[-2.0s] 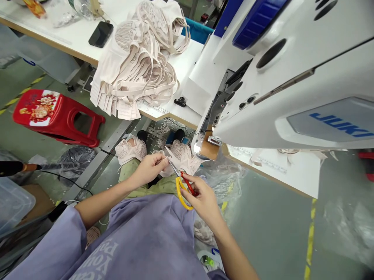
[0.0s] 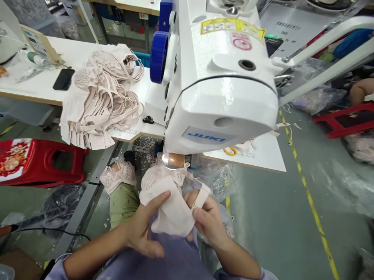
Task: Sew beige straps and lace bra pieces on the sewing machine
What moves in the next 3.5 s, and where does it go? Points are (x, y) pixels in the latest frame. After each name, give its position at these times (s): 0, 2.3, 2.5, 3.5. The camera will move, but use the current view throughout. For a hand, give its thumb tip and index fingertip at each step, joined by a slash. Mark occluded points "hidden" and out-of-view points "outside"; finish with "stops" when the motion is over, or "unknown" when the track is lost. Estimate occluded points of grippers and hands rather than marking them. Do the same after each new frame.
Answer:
beige lace bra: (168, 201) (163, 161) (160, 163) (181, 166)
left hand: (161, 253)/(166, 191) (166, 180)/(169, 158) (165, 180)/(167, 158) (171, 183)/(170, 156)
right hand: (192, 203)/(188, 209) (191, 147)/(189, 141) (193, 151)/(191, 148) (185, 163)/(188, 160)

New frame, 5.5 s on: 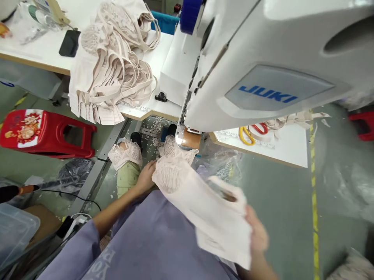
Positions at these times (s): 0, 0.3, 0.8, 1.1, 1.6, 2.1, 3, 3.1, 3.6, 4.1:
beige lace bra: (199, 202) (196, 158) (179, 152) stops
beige lace bra: (125, 154) (125, 154) (121, 156) (125, 179) (173, 208) (200, 187) (191, 196) (193, 193) (210, 197) (212, 200)
beige bra strap: hidden hidden hidden hidden hidden hidden (234, 104) (236, 102) (214, 177) (203, 172)
left hand: (159, 173)/(161, 162) (152, 151)/(157, 143) (120, 159)/(117, 161) (142, 175)/(140, 183) (168, 179)/(170, 179) (181, 171)/(184, 174) (170, 169)/(169, 169) (172, 168)/(171, 170) (192, 167)/(186, 173) (207, 178)/(194, 184)

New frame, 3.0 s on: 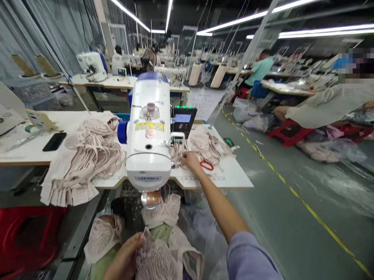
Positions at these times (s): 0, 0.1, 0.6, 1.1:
beige lace bra: (159, 259) (159, 254) (158, 242) (165, 245)
beige bra strap: (181, 159) (180, 159) (177, 229) (170, 227)
left hand: (145, 235)/(146, 235) (145, 233)/(148, 235) (156, 226)/(159, 233) (171, 232)/(167, 245)
right hand: (180, 156)/(185, 157) (181, 155)/(187, 156) (170, 241)/(173, 237) (174, 225)/(165, 227)

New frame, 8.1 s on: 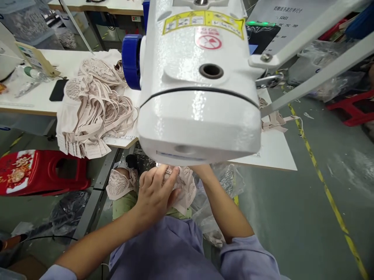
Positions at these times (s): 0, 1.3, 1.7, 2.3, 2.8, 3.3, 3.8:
beige lace bra: (180, 187) (176, 186) (164, 190) (170, 189) (191, 229) (178, 220) (164, 203)
beige bra strap: hidden hidden hidden hidden (185, 185) (193, 193) (213, 192)
left hand: (177, 187)/(178, 170) (158, 173)/(155, 161) (155, 165)/(154, 172) (160, 166)/(152, 165) (191, 220)/(192, 218) (163, 213)/(153, 214) (127, 177)/(126, 170)

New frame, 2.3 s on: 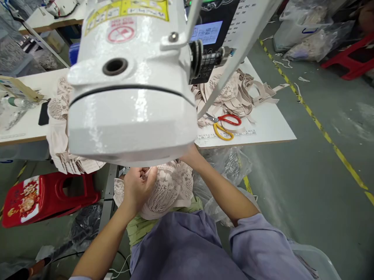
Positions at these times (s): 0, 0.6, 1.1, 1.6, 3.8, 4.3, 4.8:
beige lace bra: (167, 188) (194, 225) (184, 217) (167, 203) hidden hidden (174, 214)
beige bra strap: hidden (179, 181) (194, 186) (212, 181) hidden hidden hidden
left hand: (154, 167)/(146, 168) (190, 216)/(194, 212) (167, 213)/(159, 216) (126, 185)/(125, 178) unknown
right hand: (165, 142)/(162, 141) (174, 159)/(180, 160) (210, 159)/(213, 165) (261, 159)/(252, 161) (176, 249)/(176, 231) (164, 212)/(168, 211) (160, 217)/(159, 211)

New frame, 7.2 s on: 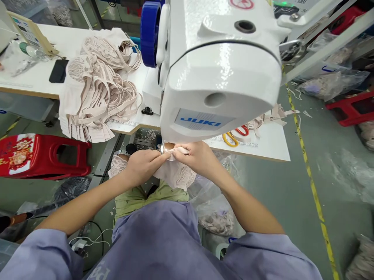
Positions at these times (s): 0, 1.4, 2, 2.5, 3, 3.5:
beige lace bra: (177, 171) (182, 166) (183, 164) (179, 164) (178, 164) (156, 199)
left hand: (159, 160)/(169, 155) (165, 160)/(172, 148) (163, 158)/(167, 155) (161, 157)/(164, 156) (161, 155)/(160, 151) (149, 171)/(152, 179)
right hand: (176, 151)/(180, 159) (183, 148)/(178, 148) (181, 145)/(177, 145) (182, 146)/(176, 146) (182, 147)/(182, 143) (159, 190)/(157, 188)

